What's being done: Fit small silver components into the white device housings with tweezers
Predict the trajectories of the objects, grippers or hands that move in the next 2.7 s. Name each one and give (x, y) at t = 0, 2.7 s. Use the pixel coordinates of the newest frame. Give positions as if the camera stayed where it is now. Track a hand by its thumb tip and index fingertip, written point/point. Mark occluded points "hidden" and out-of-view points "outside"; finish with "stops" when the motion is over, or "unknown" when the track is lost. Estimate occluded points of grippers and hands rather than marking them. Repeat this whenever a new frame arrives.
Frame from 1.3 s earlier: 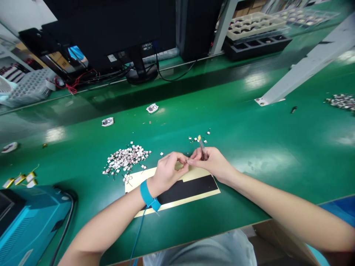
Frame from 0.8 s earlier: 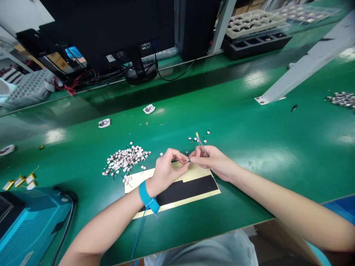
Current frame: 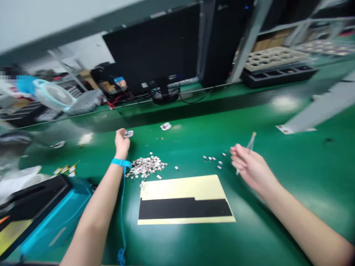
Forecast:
metal tweezers with yellow end: (247, 151) (234, 187)
left hand: (133, 132)/(130, 128) (179, 188)/(159, 190)
right hand: (236, 147)/(234, 151) (194, 194)/(196, 181)

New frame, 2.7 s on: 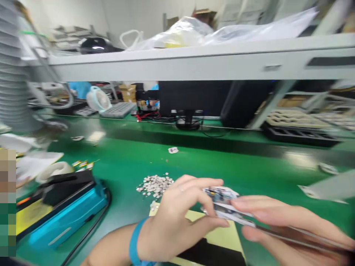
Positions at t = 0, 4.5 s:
white housing with circuit board: (173, 150) (153, 146)
left hand: (231, 223)/(215, 219) (156, 151)/(154, 141)

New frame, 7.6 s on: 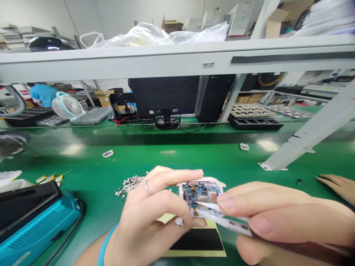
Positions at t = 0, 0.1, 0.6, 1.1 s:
white housing with circuit board: (201, 197) (201, 199) (204, 200) (210, 211)
left hand: (199, 216)/(190, 225) (202, 220)/(195, 231) (202, 220)/(200, 233) (209, 232)/(207, 239)

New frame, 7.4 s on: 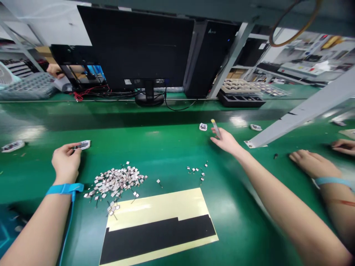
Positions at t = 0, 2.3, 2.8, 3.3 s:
white housing with circuit board: (203, 127) hidden hidden (167, 159)

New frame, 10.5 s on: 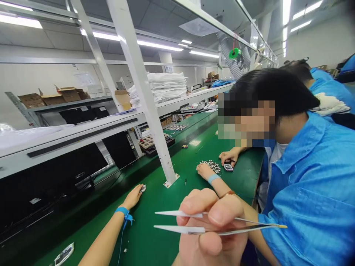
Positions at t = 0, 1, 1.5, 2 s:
metal tweezers with yellow end: (219, 225) outside hidden hidden

